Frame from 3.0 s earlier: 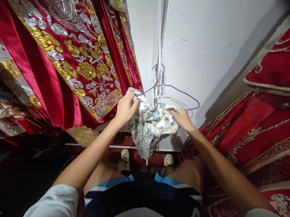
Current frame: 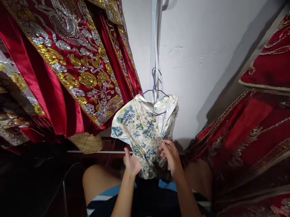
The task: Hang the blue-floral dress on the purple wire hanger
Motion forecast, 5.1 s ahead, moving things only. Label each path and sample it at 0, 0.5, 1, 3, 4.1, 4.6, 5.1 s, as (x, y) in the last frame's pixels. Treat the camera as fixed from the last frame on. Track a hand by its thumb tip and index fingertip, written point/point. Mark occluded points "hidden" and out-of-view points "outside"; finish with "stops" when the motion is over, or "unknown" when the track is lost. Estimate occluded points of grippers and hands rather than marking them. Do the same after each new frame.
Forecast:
blue-floral dress: (145, 134) (147, 130) (148, 129) (158, 134) (153, 144) (150, 135) (144, 134)
left hand: (133, 148)/(145, 144) (149, 148)/(147, 140) (139, 146)/(132, 141) unknown
right hand: (162, 141)/(161, 141) (156, 139)/(156, 142) (156, 142)/(159, 149) (157, 143)/(161, 148) (167, 120)/(167, 116) (167, 111)/(171, 114) (161, 116)/(166, 119)

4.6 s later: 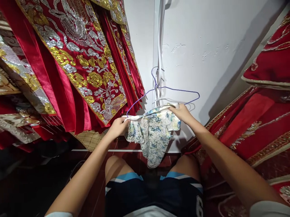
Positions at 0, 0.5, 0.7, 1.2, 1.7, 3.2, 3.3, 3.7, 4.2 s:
blue-floral dress: (154, 133) (149, 132) (151, 132) (168, 123) (165, 125) (157, 127) (157, 129) (156, 135) (146, 124)
left hand: (131, 120)/(128, 126) (141, 101)/(141, 99) (142, 99)/(145, 95) (133, 93)/(132, 94) (137, 97)/(135, 101) (136, 129)/(139, 125) (143, 138)/(140, 131) (145, 141)/(142, 137) (151, 146)/(146, 136)
right hand: (170, 109)/(175, 112) (164, 114)/(169, 117) (175, 108)/(177, 102) (191, 95)/(185, 99) (212, 94)/(197, 92) (206, 102)/(201, 103) unknown

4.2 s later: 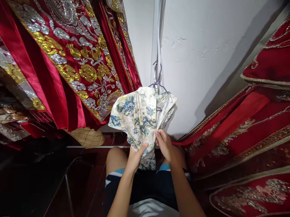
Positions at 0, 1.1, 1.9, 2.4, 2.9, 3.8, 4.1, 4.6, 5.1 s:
blue-floral dress: (143, 121) (156, 117) (158, 116) (158, 120) (155, 125) (163, 149) (170, 157) (152, 127) (145, 118)
left hand: (148, 143)/(143, 133) (156, 140)/(156, 143) (159, 130)/(160, 129) (156, 92)/(155, 97) (121, 115)/(120, 115) (165, 135)/(170, 131) (161, 155)/(153, 162) (129, 123)/(131, 125) (128, 97)/(127, 99)
right hand: (156, 132)/(157, 140) (158, 133)/(157, 140) (166, 98)/(163, 104) (161, 106)/(162, 112) (159, 133)/(160, 138) (164, 139)/(162, 139) (171, 149)/(169, 147) (167, 108)/(168, 103) (165, 109)/(168, 111)

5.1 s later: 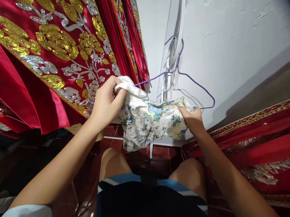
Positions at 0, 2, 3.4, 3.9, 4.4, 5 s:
blue-floral dress: (150, 119) (176, 122) hidden hidden (153, 129) (154, 130)
purple wire hanger: (174, 84) (179, 78) hidden hidden (174, 87) (174, 87)
left hand: (127, 88)/(126, 92) (136, 88)/(136, 89) unknown
right hand: (178, 108)/(180, 111) (250, 101)/(231, 94) unknown

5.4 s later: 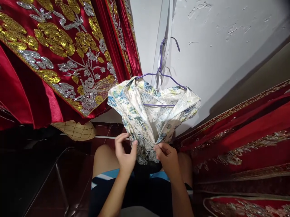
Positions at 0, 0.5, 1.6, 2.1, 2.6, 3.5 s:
blue-floral dress: (152, 121) (155, 117) (153, 114) (163, 120) (170, 122) (159, 159)
left hand: (137, 140)/(129, 134) (158, 144)/(159, 147) (138, 74)/(142, 76) unknown
right hand: (155, 146)/(157, 156) (165, 114)/(164, 117) (161, 111)/(162, 115) (157, 136)/(158, 140) (169, 140)/(171, 146) (160, 141)/(160, 144)

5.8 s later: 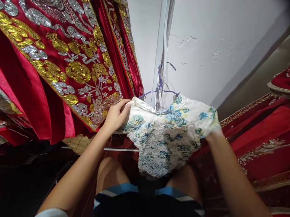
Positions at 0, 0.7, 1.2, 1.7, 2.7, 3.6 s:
blue-floral dress: (165, 134) (156, 137) (108, 174) (161, 137) (142, 129) (148, 133)
purple wire hanger: (159, 96) (132, 100) (118, 144) (170, 99) (160, 97) (160, 97)
left hand: (131, 104)/(134, 102) (130, 107)/(128, 110) (153, 113)/(149, 126) (124, 123)/(136, 122) (144, 151)/(139, 140) (136, 149)/(125, 142)

